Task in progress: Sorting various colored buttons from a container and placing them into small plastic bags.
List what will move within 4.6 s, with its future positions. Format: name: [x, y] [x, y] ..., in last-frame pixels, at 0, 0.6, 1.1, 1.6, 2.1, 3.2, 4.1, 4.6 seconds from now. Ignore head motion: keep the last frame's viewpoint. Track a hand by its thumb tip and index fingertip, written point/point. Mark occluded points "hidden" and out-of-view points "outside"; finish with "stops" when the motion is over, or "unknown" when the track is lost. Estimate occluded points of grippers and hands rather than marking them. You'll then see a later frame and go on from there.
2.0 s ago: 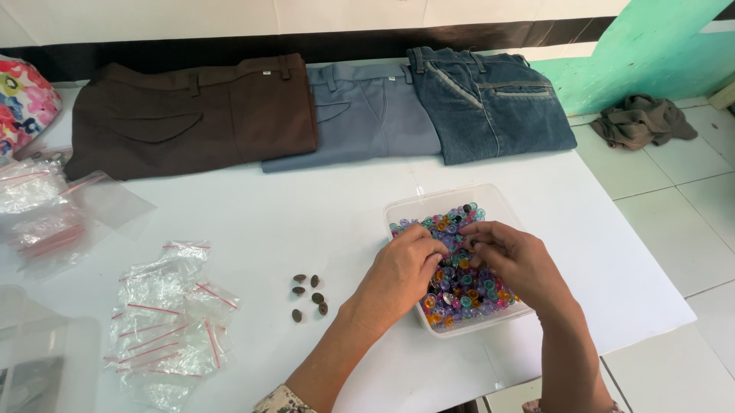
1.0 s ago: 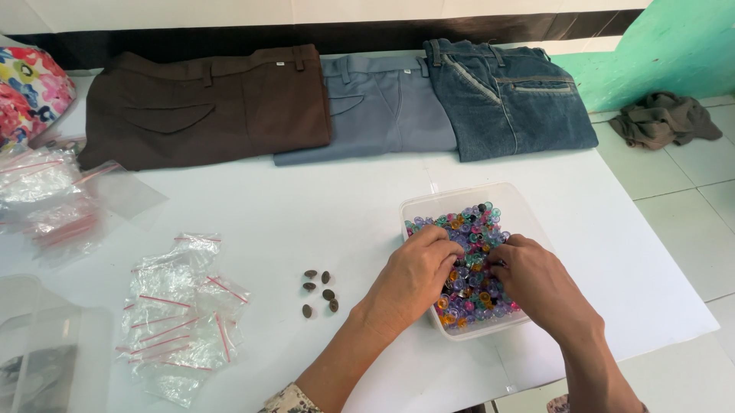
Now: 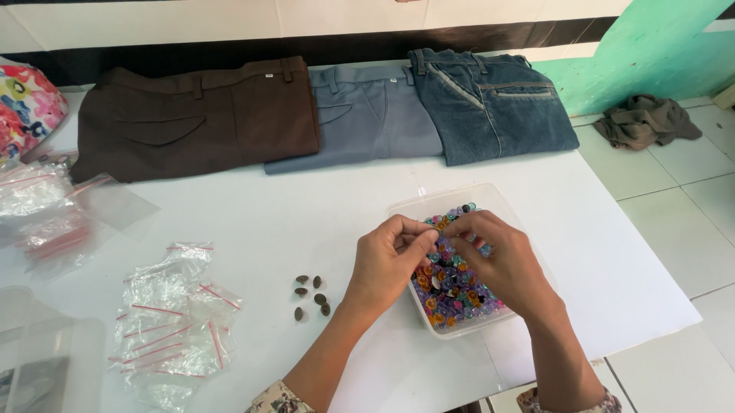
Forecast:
dark metal button: [436, 233] [421, 225] [433, 232] [384, 256] [312, 326] [298, 328] [300, 319] [300, 319]
dark metal button: hidden hidden hidden [411, 270] [318, 331] stops
left hand: [434, 236]/[432, 235] [419, 226]/[419, 227] [432, 239]/[425, 232] [376, 280]/[373, 268] [300, 341]/[299, 334] [275, 350]/[288, 334] [264, 369]/[282, 350] [285, 358]/[294, 335]
right hand: [454, 246]/[444, 231] [478, 265]/[468, 253] [439, 265]/[439, 260] [416, 283]/[417, 275] [321, 340]/[322, 336] [324, 338]/[322, 330] [337, 354]/[331, 344] [335, 352]/[327, 346]

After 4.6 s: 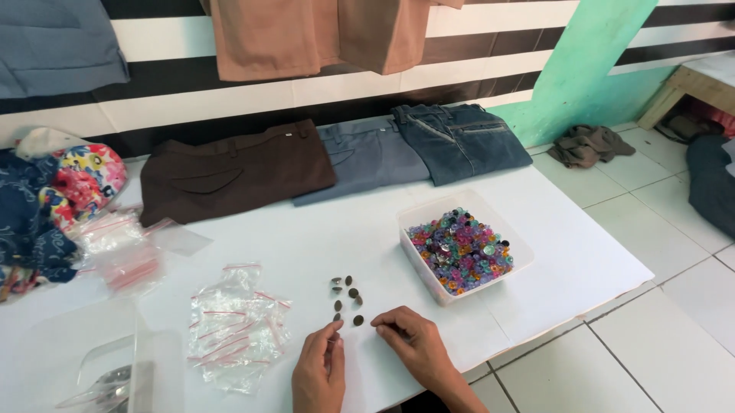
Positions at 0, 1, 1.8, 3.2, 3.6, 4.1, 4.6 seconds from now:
left hand: [337, 342]/[342, 323] [432, 233]/[435, 240] [424, 223]/[428, 229] [442, 214]/[441, 214] [443, 215]/[440, 215] [443, 213]/[441, 214] [440, 200]/[440, 199]
right hand: [379, 327]/[372, 325] [454, 256]/[452, 250] [453, 252]/[448, 247] [464, 236]/[452, 234] [469, 272]/[465, 277] [458, 251]/[452, 254] [428, 258]/[441, 260]

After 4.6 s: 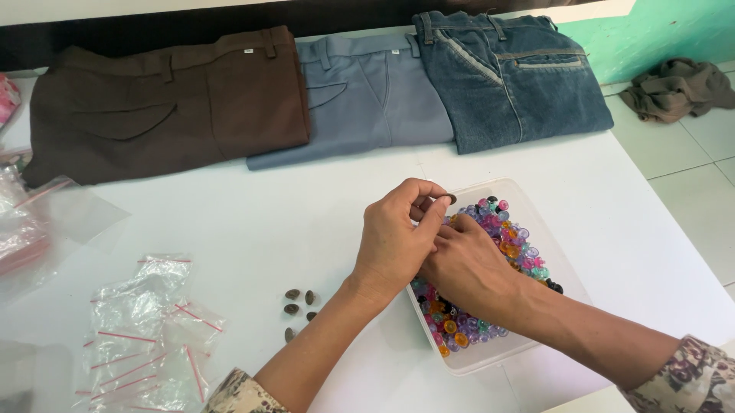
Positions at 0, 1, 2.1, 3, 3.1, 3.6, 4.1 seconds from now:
small clear zip bag with red strip: hidden hidden hidden hidden hidden [131, 331] [205, 312]
dark metal button: [450, 198] [283, 395] [284, 383] [277, 394] stops
dark metal button: hidden [313, 395] [308, 379] [309, 391] stops
left hand: [445, 200]/[445, 197] [274, 405]/[278, 403] [270, 384]/[273, 377] [139, 405]/[134, 393] [142, 404]/[140, 392] [152, 400]/[148, 390] [184, 316]/[219, 300]
right hand: [417, 264]/[436, 268] [324, 395]/[321, 384] [323, 375]/[320, 362] [153, 338]/[151, 315] [140, 341]/[140, 307] [138, 329]/[141, 319] [239, 357]/[223, 351]

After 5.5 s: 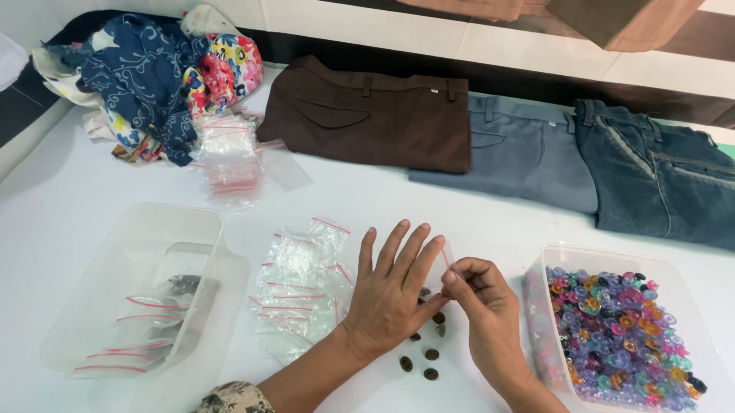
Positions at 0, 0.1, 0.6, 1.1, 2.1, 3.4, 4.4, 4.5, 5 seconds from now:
small clear zip bag with red strip: [436, 270] [436, 270] [433, 273] [414, 254] [418, 260] [406, 245] [425, 272] [428, 276] [402, 242]
dark metal button: [424, 287] [424, 287] [424, 287] [424, 287] [461, 258] hidden hidden hidden hidden
dark metal button: [437, 294] [437, 294] [437, 294] [437, 294] [466, 261] hidden hidden hidden hidden
dark metal button: [420, 299] [420, 299] [420, 299] [420, 299] [420, 299] [417, 300] [456, 273] [459, 278] hidden
dark metal button: [439, 318] [439, 318] [439, 318] [439, 318] [439, 318] [425, 309] [458, 285] [461, 288] hidden
left hand: [455, 288]/[439, 240] [456, 289]/[434, 240] [451, 289]/[437, 246] [436, 266]/[416, 229] [438, 274]/[422, 236] [426, 257]/[409, 222] [444, 285]/[433, 247] [446, 290]/[437, 251] [422, 255]/[405, 215]
right hand: [449, 277]/[452, 274] [448, 280]/[450, 276] [470, 272]/[455, 263] [457, 268]/[453, 255] [472, 263]/[467, 255] [429, 306]/[412, 297] [460, 276]/[454, 259] [466, 273]/[458, 256] [457, 287]/[437, 289]

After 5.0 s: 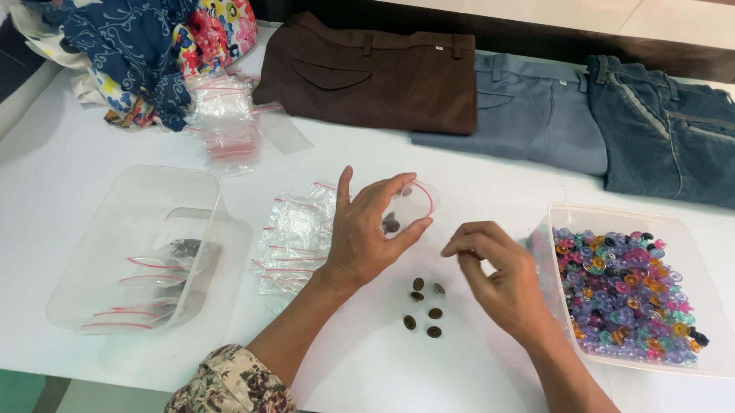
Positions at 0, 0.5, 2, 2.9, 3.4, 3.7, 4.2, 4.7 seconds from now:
small clear zip bag with red strip: [409, 206] [410, 211] [414, 214] [406, 208] [429, 236] [430, 237] [407, 201] [405, 200]
dark metal button: [417, 296] [417, 296] [417, 296] [424, 278] [453, 237] hidden hidden hidden
dark metal button: [435, 313] [435, 313] [435, 313] [439, 278] [460, 239] hidden hidden hidden
left hand: [429, 220]/[412, 179] [429, 224]/[415, 184] [433, 224]/[419, 189] [424, 218]/[410, 183] [447, 246]/[439, 211] [448, 248]/[441, 212] [424, 216]/[410, 180] [420, 213]/[407, 178]
right hand: [465, 252]/[444, 254] [432, 288]/[417, 288] [466, 245]/[453, 239] [433, 279]/[425, 279] [466, 240]/[461, 231] [467, 240]/[462, 228] [444, 264]/[432, 255] [423, 337]/[416, 347]

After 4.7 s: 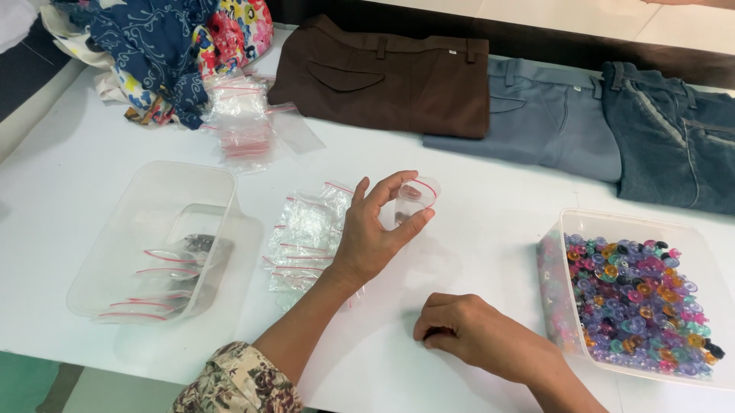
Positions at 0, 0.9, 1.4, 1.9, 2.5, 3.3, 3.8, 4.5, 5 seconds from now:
small clear zip bag with red strip: [415, 202] [448, 253] [448, 253] [420, 239] [470, 223] [482, 237] [477, 241] [461, 248] [463, 245]
dark metal button: [425, 334] [474, 245] [472, 246] hidden hidden hidden hidden hidden hidden
dark metal button: [438, 334] [480, 249] [477, 247] hidden hidden hidden hidden hidden hidden
left hand: [430, 215]/[417, 180] [469, 272]/[466, 229] [468, 272]/[466, 230] [448, 238]/[419, 219] [456, 257]/[452, 241] [457, 275]/[452, 258] [459, 267]/[448, 258] [456, 250]/[446, 250] [454, 249]/[444, 257]
right hand: [429, 338]/[421, 348] [479, 253]/[477, 244] [482, 253]/[476, 240] [449, 261]/[462, 216] [479, 234]/[468, 234] [457, 246]/[458, 242] [466, 237]/[463, 240] [471, 238]/[462, 248] [483, 233]/[475, 241]

